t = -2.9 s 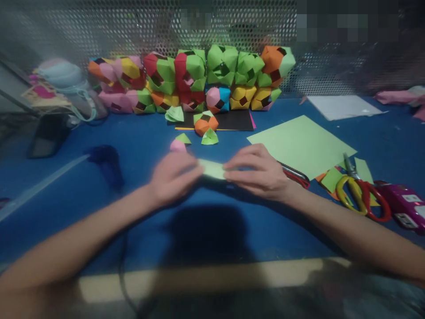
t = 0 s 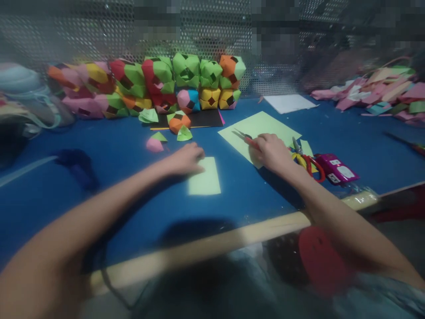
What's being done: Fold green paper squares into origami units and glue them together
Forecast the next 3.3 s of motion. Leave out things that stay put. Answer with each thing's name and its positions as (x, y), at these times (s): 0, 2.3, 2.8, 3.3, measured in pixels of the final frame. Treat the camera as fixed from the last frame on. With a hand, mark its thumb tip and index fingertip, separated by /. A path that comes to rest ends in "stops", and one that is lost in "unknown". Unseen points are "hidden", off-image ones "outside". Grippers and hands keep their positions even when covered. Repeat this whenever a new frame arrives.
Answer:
small light green paper square: (204, 176) hidden (177, 141) (163, 126)
scissors with yellow and red handles: (303, 159) (301, 159) (298, 158) (322, 139)
right hand: (253, 149)/(250, 147) (306, 161)/(307, 163) (298, 167)/(303, 172) (293, 164)/(303, 153)

